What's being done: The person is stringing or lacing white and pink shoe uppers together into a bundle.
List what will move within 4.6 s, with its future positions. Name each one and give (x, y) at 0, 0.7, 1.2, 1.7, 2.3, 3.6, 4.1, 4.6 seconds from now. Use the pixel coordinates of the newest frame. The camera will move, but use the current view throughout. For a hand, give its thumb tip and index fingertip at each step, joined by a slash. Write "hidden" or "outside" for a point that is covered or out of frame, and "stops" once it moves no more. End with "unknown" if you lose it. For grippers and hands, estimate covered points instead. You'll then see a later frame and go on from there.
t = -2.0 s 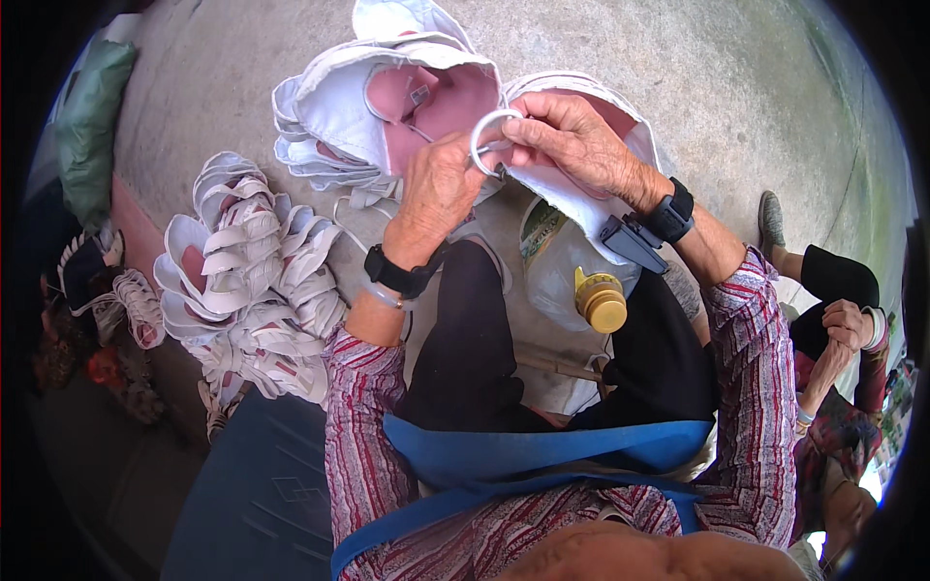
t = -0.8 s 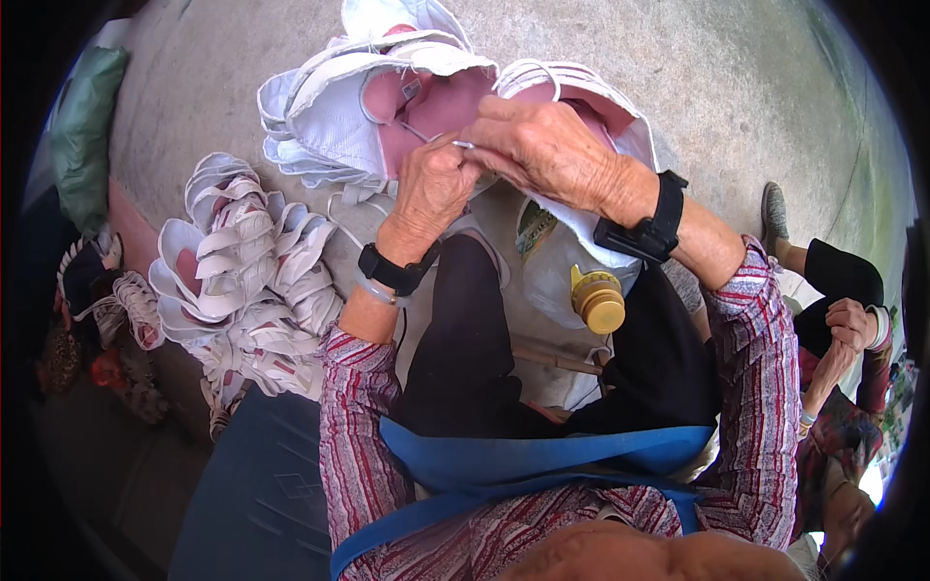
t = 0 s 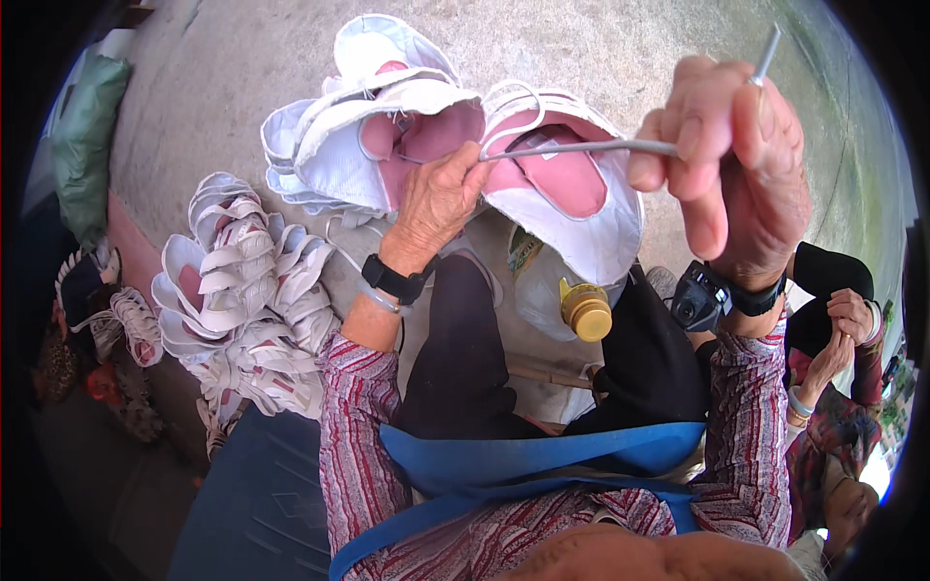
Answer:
white shoelace: (567, 147) (487, 152) (475, 175) (492, 129) (508, 188) (509, 182) (502, 177) (496, 173)
left hand: (496, 163)/(480, 161) (497, 166)/(486, 168) (465, 180)/(464, 183) (429, 161)/(451, 207) (513, 247)/(508, 230) (500, 189)/(494, 179) (486, 160)/(500, 171) (485, 190)/(483, 202)
right hand: (819, 110)/(743, 174) (522, 165)/(505, 144) (526, 191)/(550, 198) (565, 186)/(552, 212) (462, 304)/(437, 286) (502, 160)/(527, 192) (530, 161)/(525, 168) (504, 187)/(498, 180)

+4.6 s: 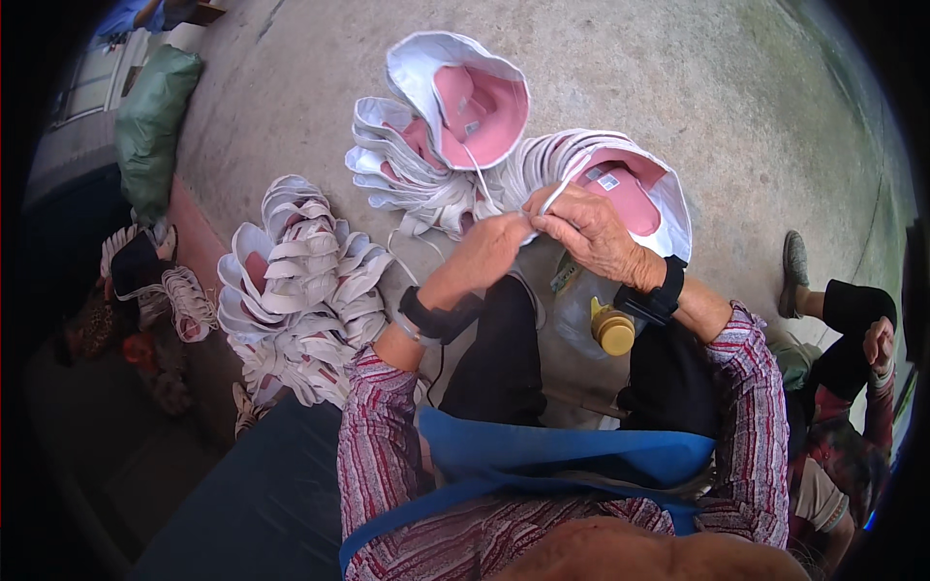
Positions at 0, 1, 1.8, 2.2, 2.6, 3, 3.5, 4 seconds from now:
white shoelace: (541, 208) (529, 193) (531, 233) (536, 231) (537, 227) (542, 234) stops
left hand: (530, 223)/(528, 233) (530, 204)/(532, 224) (525, 207)/(533, 232) (537, 231)/(534, 227) (533, 228)/(528, 222) (534, 233)/(522, 221) (551, 245)/(532, 230) (542, 245)/(532, 243)
right hand: (545, 221)/(541, 214) (538, 225)/(551, 218) (546, 234)/(545, 227) (553, 228)/(557, 224) (556, 226)/(554, 216) (552, 231)/(551, 240) stops

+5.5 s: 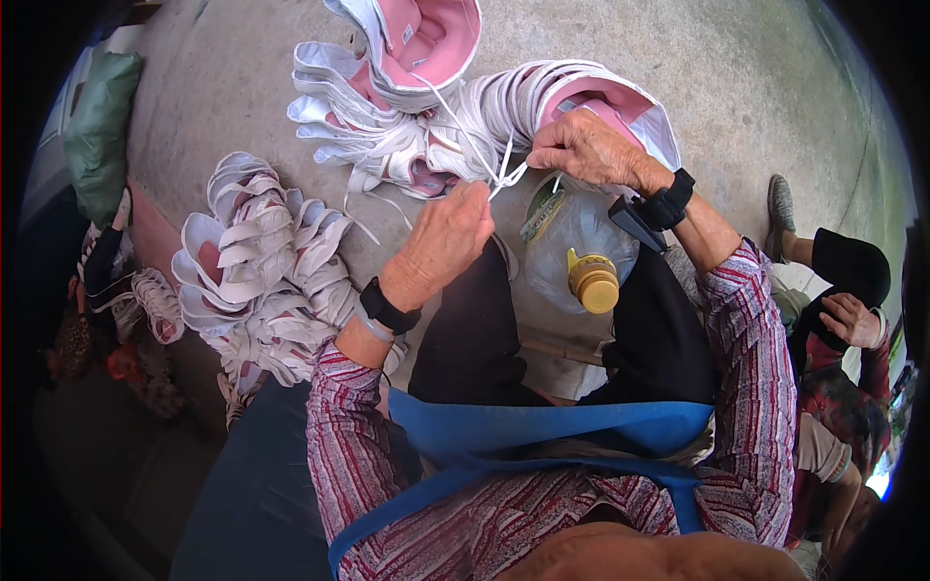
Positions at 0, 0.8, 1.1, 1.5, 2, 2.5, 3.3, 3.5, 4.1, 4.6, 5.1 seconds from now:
bundle of white and pink shoe uppers: (458, 116) (458, 116) (467, 98) (477, 80) (470, 95) (478, 94) (467, 82) (470, 76) (454, 118) (457, 199) (472, 219)
white shoelace: (504, 179) (546, 169) (563, 160) (527, 104) hidden hidden hidden hidden hidden hidden hidden
left hand: (486, 209)/(477, 203) (538, 189)/(527, 187) (457, 71)/(419, 69) (473, 72)/(427, 49) (484, 84)/(447, 52) (356, 117)/(363, 141) (347, 158)/(354, 141) (338, 176)/(344, 160) (303, 353)/(290, 315) (426, 467)/(404, 431) (480, 442)/(477, 395)
right hand: (537, 161)/(543, 160) (579, 166)/(592, 174) (594, 176)/(598, 175) (577, 141)/(589, 123) (484, 78)/(494, 75) (509, 70)/(517, 66) (539, 62)/(537, 70) (574, 70)/(568, 73) (672, 108)/(633, 95) (654, 103)/(601, 101) (582, 127)/(585, 132)

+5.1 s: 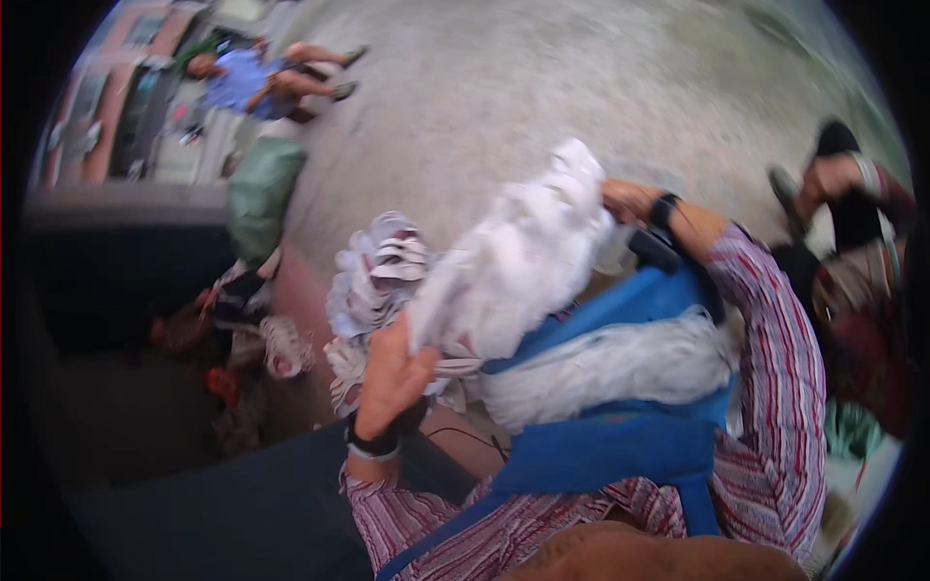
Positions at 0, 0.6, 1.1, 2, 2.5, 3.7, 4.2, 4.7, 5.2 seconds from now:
bundle of white and pink shoe uppers: (509, 269) (541, 254) (549, 242) (551, 245) (517, 255) (553, 255) (530, 244) stops
left hand: (426, 350)/(435, 302) (514, 244)/(489, 229) (510, 218)/(494, 218) (550, 185)/(525, 217) (504, 172)/(508, 190) (493, 345)/(489, 340) (479, 326)/(481, 314) (468, 302)/(485, 305) (448, 296)/(471, 295)
right hand: (586, 197)/(592, 202) (651, 181)/(648, 184) (625, 158)/(624, 160) (637, 174)/(635, 168) (556, 263)/(527, 195) (544, 309)/(490, 258) (569, 278)/(512, 235) (536, 272)/(525, 225) (549, 254)/(535, 221)

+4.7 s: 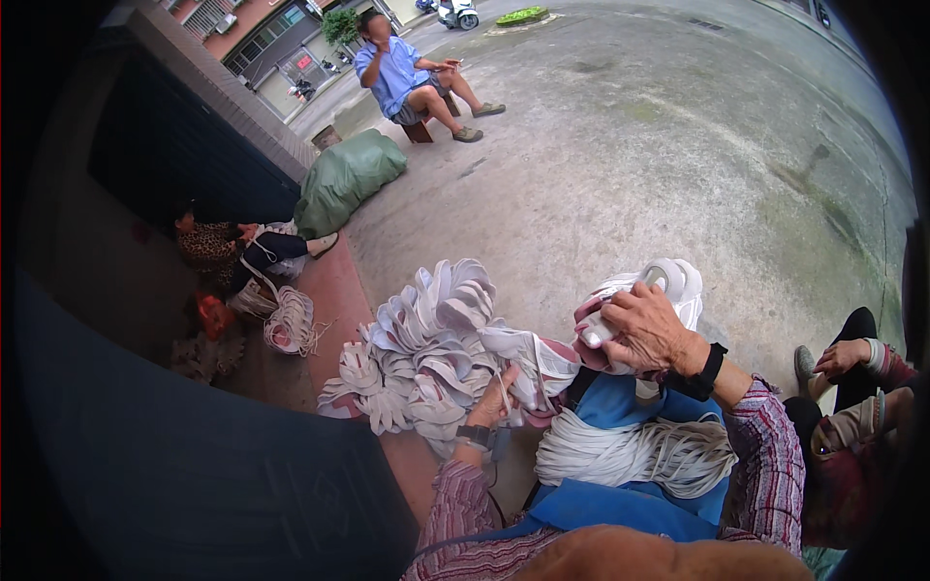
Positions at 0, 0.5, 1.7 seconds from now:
left hand: (511, 366)/(521, 374) (503, 354)/(519, 361) (536, 362)/(554, 372)
right hand: (611, 356)/(612, 317) (621, 345)/(618, 317) (652, 293)/(642, 287)

